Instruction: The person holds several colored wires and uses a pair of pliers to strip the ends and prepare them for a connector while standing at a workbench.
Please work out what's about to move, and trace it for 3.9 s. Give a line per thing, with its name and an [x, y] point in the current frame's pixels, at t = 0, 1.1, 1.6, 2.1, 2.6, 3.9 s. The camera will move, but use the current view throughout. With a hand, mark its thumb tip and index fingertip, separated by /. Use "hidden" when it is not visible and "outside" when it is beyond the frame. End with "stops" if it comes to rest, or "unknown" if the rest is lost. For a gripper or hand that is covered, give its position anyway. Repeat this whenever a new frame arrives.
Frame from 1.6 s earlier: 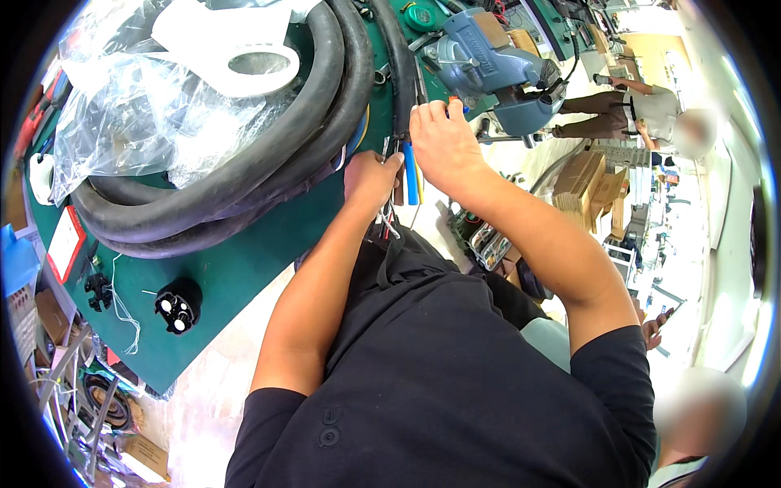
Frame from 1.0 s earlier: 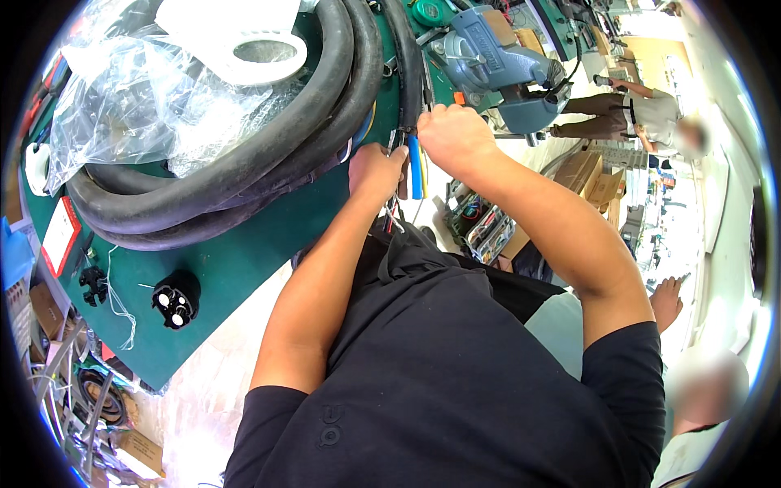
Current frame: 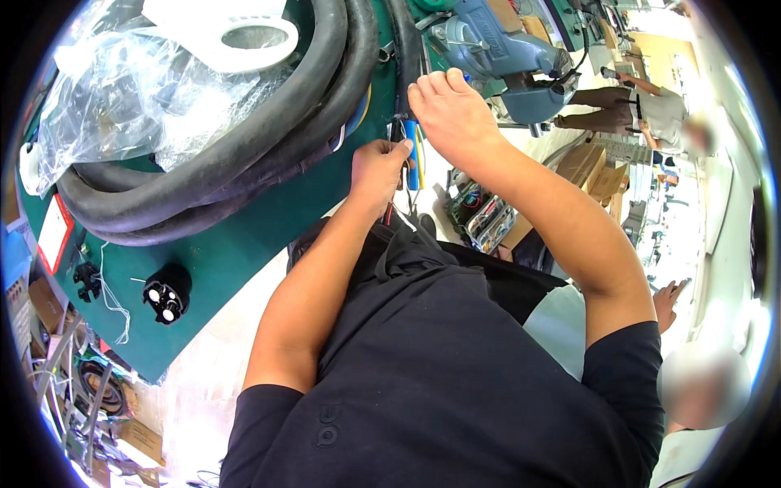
blue-handled pliers: hidden [425, 126] [430, 153] [378, 161] [368, 139] [379, 171]
short silver-tipped wire piece: [389, 132] [397, 137] [404, 108] [411, 79] stops
left hand: [411, 141]/[408, 159] [417, 142]/[416, 155] [398, 103]/[392, 105] [411, 89]/[399, 77] stops
right hand: [435, 109]/[425, 86] [452, 136]/[441, 103] [433, 170]/[421, 165] [383, 151]/[358, 149] [381, 131]/[354, 125] [386, 151]/[367, 151]

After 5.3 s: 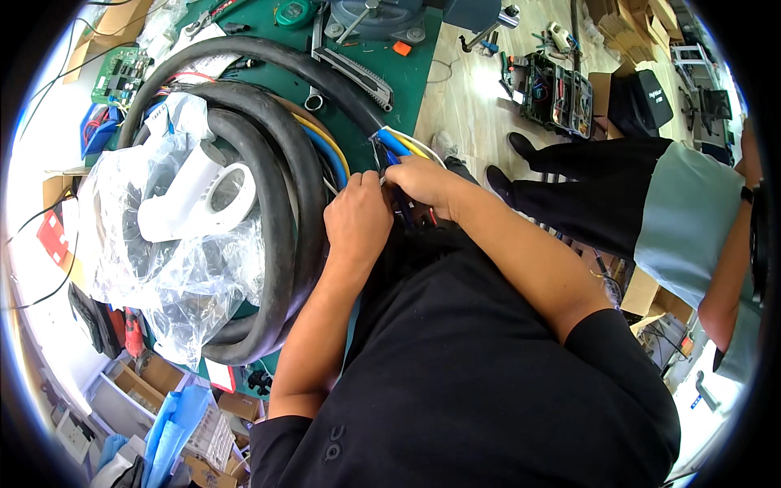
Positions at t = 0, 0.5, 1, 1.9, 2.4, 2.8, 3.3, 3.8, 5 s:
blue-handled pliers: [394, 168] [397, 173] [408, 183] [391, 177] [438, 160] [429, 140] [425, 135] [332, 121] [332, 121]
short silver-tipped wire piece: [382, 181] [375, 185] [357, 175] [362, 89] [399, 173] [380, 176] [376, 180] [377, 175] [392, 176]
left hand: [383, 186]/[374, 188] [379, 187]/[375, 184] [371, 174]/[380, 176] [372, 99]/[359, 109] [412, 176]/[418, 171] [397, 174]/[401, 178] [391, 176]/[404, 184] [390, 173]/[400, 176] [411, 174]/[416, 172]
right hand: [388, 181]/[385, 186] [384, 177]/[389, 187] [409, 192]/[400, 189] [389, 196]/[380, 193] [440, 185]/[429, 168] [421, 161]/[431, 146] [404, 148]/[421, 138] [415, 181]/[407, 166] [438, 210]/[440, 203]

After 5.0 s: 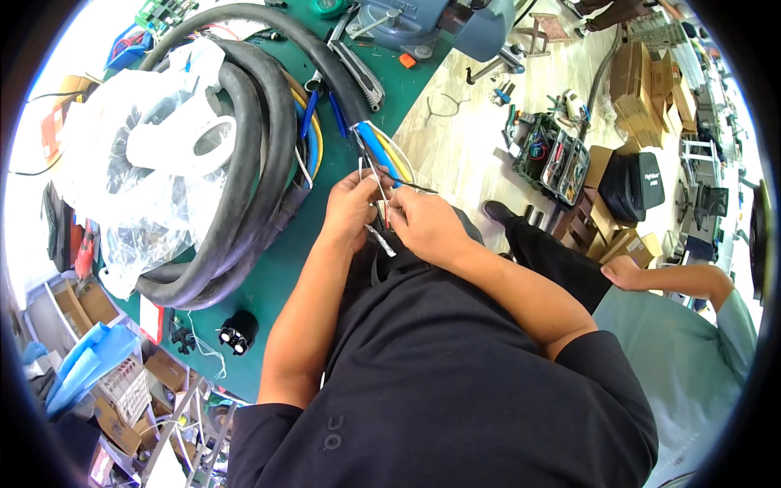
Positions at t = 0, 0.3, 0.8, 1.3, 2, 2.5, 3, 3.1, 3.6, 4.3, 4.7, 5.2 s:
thick black cable with exposed colored wires: [373, 146] [372, 144] [368, 146] [368, 146] [363, 143] [370, 136] [365, 124] [364, 121] [361, 135] [384, 147] [373, 144] [372, 146]
short silver-tipped wire piece: [360, 170] [353, 172] hidden hidden hidden hidden hidden hidden hidden hidden [354, 183] [323, 175]
left hand: [378, 172]/[383, 173] [372, 177]/[375, 170] [371, 156]/[362, 158] [363, 173]/[358, 153] [364, 163]/[362, 155] [364, 164]/[361, 160] [348, 169]/[349, 167] [356, 169]/[355, 167] [348, 162]/[340, 159] [391, 176]/[383, 176] [360, 183]/[366, 190] [335, 175]/[339, 182]
right hand: [393, 211]/[398, 206] [391, 215]/[393, 212] [385, 207]/[383, 205] [398, 182]/[401, 182] [390, 206]/[396, 209] [395, 184]/[390, 182] [409, 145]/[398, 142] [405, 145]/[396, 141] [372, 177]/[381, 178] [401, 162]/[396, 170] [411, 183]/[407, 188] [437, 191]/[431, 198]

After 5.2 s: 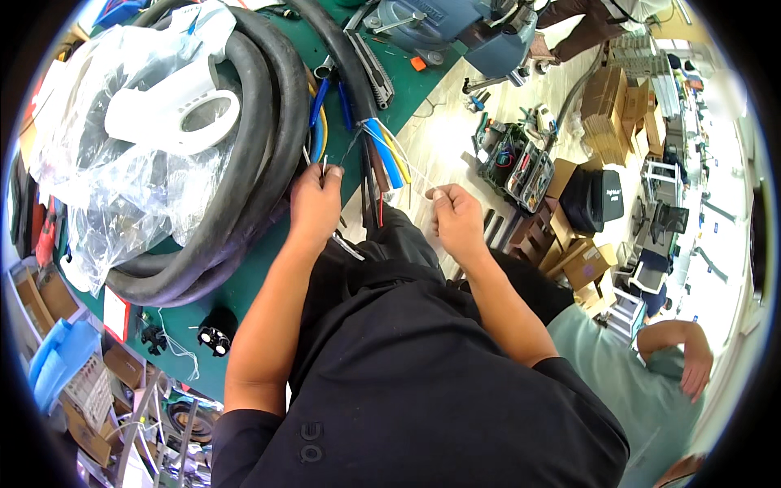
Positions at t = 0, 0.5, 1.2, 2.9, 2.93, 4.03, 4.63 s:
blue-handled pliers: [332, 94] [332, 94] [332, 94] [384, 131] [389, 137] [423, 178] [396, 172]
thick black cable with exposed colored wires: [377, 144] [375, 145] [378, 145] [382, 154] [382, 159] [370, 147] [370, 142]
short silver-tipped wire piece: [323, 168] [334, 149] [340, 142] hidden hidden hidden [335, 136]
left hand: [337, 169]/[337, 177] [344, 151]/[358, 159] [361, 140]/[362, 148] [358, 125]/[357, 128] [356, 125]/[356, 128] [350, 135]/[347, 141] [342, 144]/[343, 144]
right hand: [435, 195]/[427, 201] [402, 223]/[401, 224] [404, 224]/[405, 224] [392, 128]/[377, 130] [392, 134]/[377, 135] [410, 195]/[394, 175] [377, 164]/[374, 175]

